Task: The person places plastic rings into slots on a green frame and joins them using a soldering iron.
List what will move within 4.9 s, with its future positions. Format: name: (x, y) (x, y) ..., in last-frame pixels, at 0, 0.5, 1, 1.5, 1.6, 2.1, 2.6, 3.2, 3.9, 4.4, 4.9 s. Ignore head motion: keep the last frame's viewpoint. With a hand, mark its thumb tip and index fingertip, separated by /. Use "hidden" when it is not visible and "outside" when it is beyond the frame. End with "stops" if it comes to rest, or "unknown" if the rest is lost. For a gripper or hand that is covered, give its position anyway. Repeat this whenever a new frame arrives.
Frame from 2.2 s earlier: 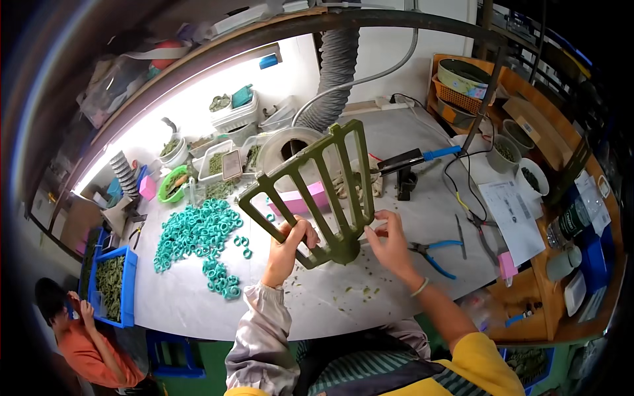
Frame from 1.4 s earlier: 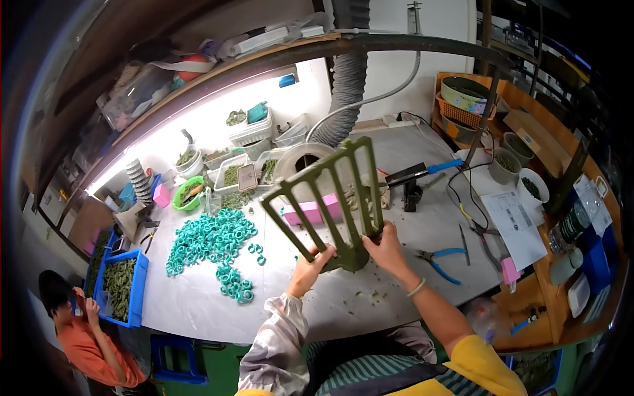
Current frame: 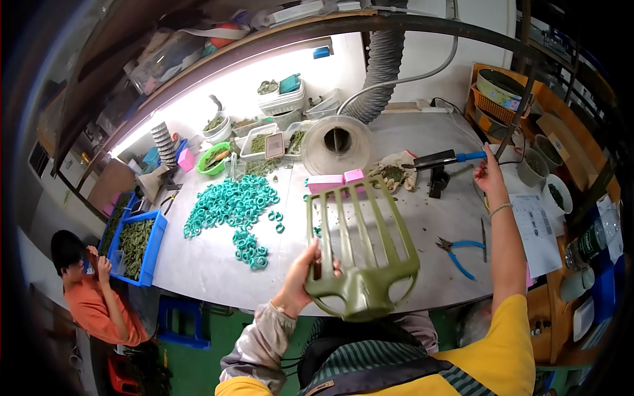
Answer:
green slotted frame: (361, 243) (383, 256) stops
blue-handled soldering iron: (458, 157) (462, 158) (459, 166) (427, 212) (418, 218) (382, 224) (382, 221) (391, 229) (398, 229) (406, 226) (400, 224)
teal plastic ring: (316, 232) (316, 232) (307, 229) (300, 227) (306, 224) (325, 205) (325, 209) (332, 209) stops
teal plastic ring: hidden hidden hidden hidden hidden hidden hidden hidden (280, 202) (333, 214) (340, 208)
left hand: (314, 241)/(331, 249) (352, 261)/(362, 271) (315, 240)/(323, 231) (302, 230)/(308, 225) (307, 230)/(313, 225) (332, 215)/(333, 205) (333, 217)/(335, 208) (278, 219)/(275, 213) (277, 202)/(284, 198) (326, 211)/(334, 208) (342, 212)/(346, 201)
right hand: (486, 143)/(483, 161) (483, 146)/(481, 152) (492, 166)/(485, 166) (469, 214)/(459, 213) (460, 221)/(451, 221) (421, 229)/(411, 229) (419, 226)/(410, 228) (436, 230)/(425, 232) (447, 230)/(435, 233) (447, 232)/(435, 234) (438, 231)/(427, 232)

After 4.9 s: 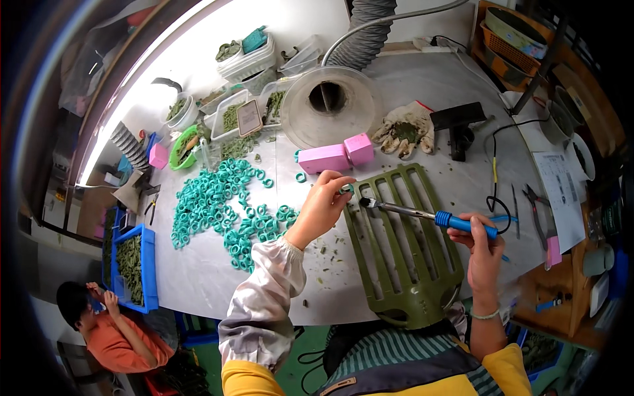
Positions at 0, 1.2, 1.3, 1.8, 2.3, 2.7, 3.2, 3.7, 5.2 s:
blue-handled soldering iron: (435, 217) (439, 227) (440, 227) (454, 220) (442, 207) (459, 221) (457, 225) (463, 224) (467, 220)
teal plastic ring: hidden hidden hidden (333, 191) (376, 183) stops
teal plastic ring: hidden hidden hidden hidden hidden hidden hidden (310, 190) (388, 177)
left hand: (350, 193)/(353, 178) (281, 216)/(281, 210) (282, 213)/(280, 208) (337, 199)/(338, 187) (373, 188)/(376, 175) (325, 182)/(324, 174) (285, 210)/(290, 201) (311, 201)/(313, 183) (268, 194)/(264, 185)
right hand: (479, 218)/(463, 218) (486, 222)/(471, 222) (487, 223)/(472, 223) (498, 220)/(484, 220) (482, 211)/(469, 210) (503, 220)/(489, 220) (501, 222)/(486, 223) (508, 223)/(493, 224) (512, 218)/(498, 220)

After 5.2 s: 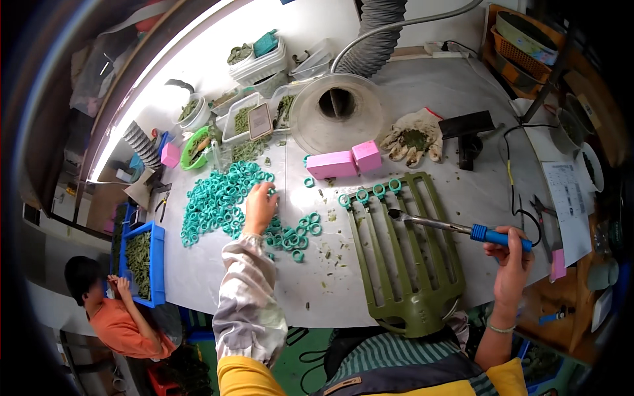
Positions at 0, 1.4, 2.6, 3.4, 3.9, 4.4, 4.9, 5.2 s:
blue-handled soldering iron: (471, 231) (476, 210) (488, 234) (493, 212) (504, 225) (478, 232) (431, 230) (412, 225)
teal plastic ring: (271, 191) (412, 179) stops
teal plastic ring: hidden hidden (303, 210) (423, 176) stops
teal plastic ring: hidden hidden hidden hidden hidden (299, 205) (338, 220) (344, 217)
left hand: (276, 197)/(273, 189) (410, 184)/(413, 171) (296, 212)/(302, 204) (426, 181)/(429, 169) (416, 173)/(414, 164) (305, 213)/(301, 205) (341, 225)/(345, 213) (344, 223)/(348, 210)
right hand: (515, 231)/(501, 232) (512, 218)/(499, 217) (532, 234)/(518, 234) (528, 219)/(514, 217) (541, 230)/(528, 229) (525, 231)/(510, 231) (475, 224)/(459, 227) (454, 220)/(440, 222)

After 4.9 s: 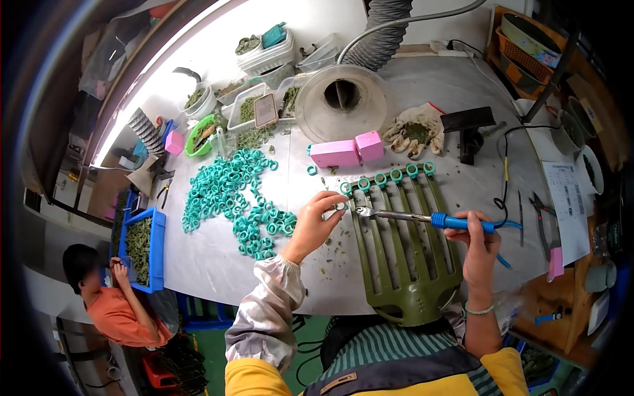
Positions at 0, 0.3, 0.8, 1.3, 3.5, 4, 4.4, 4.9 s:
blue-handled soldering iron: (431, 219) (412, 214) (434, 229) (432, 230) (440, 242) (440, 248) stops
left hand: (343, 213)/(347, 200) (346, 211)/(350, 198) (272, 218)/(280, 204) (339, 226)/(342, 213) (346, 241)/(350, 227) (353, 239)/(357, 225) (295, 232)/(293, 229) (294, 234)/(291, 225)
right hand: (474, 214)/(459, 217) (453, 209)/(439, 211) (480, 219)/(464, 225) (477, 223)/(462, 228) (486, 233)/(470, 239) (487, 236)/(471, 245) stops

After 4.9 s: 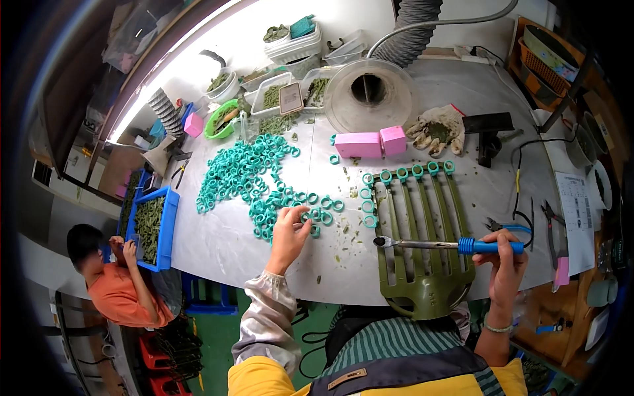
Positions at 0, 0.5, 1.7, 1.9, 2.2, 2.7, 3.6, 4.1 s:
blue-handled soldering iron: (458, 246) (458, 247) (466, 257) (464, 257) (453, 257) (467, 268) (465, 270) (472, 272)
teal plastic ring: (305, 217) (371, 237) stops
teal plastic ring: hidden hidden (349, 236) (369, 253) (376, 255) stops
teal plastic ring: hidden hidden hidden hidden hidden (313, 228) (371, 271) (376, 270)
left hand: (311, 221)/(308, 212) (369, 243)/(375, 229) (345, 242)/(351, 228) (367, 260)/(375, 245) (373, 260)/(381, 246) (314, 236)/(314, 217) (371, 277)/(379, 261) (373, 277)/(384, 263)
right hand: (504, 235)/(487, 243) (503, 238)/(486, 244) (513, 245)/(497, 253) (509, 245)/(493, 253) (497, 246)/(482, 252) (514, 250)/(497, 262) (510, 254)/(494, 263) (517, 254)/(502, 265)

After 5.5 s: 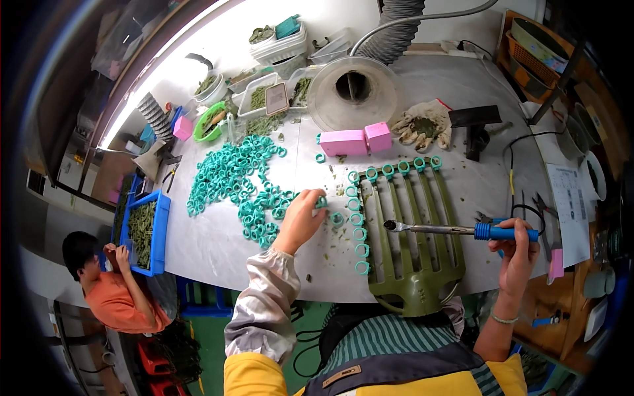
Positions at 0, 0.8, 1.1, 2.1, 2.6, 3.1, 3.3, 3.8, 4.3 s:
blue-handled soldering iron: (474, 231) (443, 204) (457, 211) (465, 221) (443, 215) (464, 228) stops
teal plastic ring: (321, 202) (370, 191) stops
teal plastic ring: hidden hidden hidden (330, 209) (373, 204) stops
teal plastic ring: hidden hidden hidden hidden hidden hidden (312, 203) (308, 204) (309, 224)
left hand: (322, 212)/(325, 197) (370, 197)/(375, 184) (366, 195)/(371, 182) (334, 220)/(336, 203) (373, 209)/(380, 197) (323, 199)/(324, 191) (309, 205)/(314, 195) (311, 212)/(311, 198) (298, 197)/(301, 183)
right hand: (521, 222)/(505, 226) (484, 201)/(469, 205) (500, 208)/(484, 212) (509, 217)/(494, 220) (484, 212)/(470, 217) (510, 221)/(493, 226) (510, 220)/(494, 226) unknown

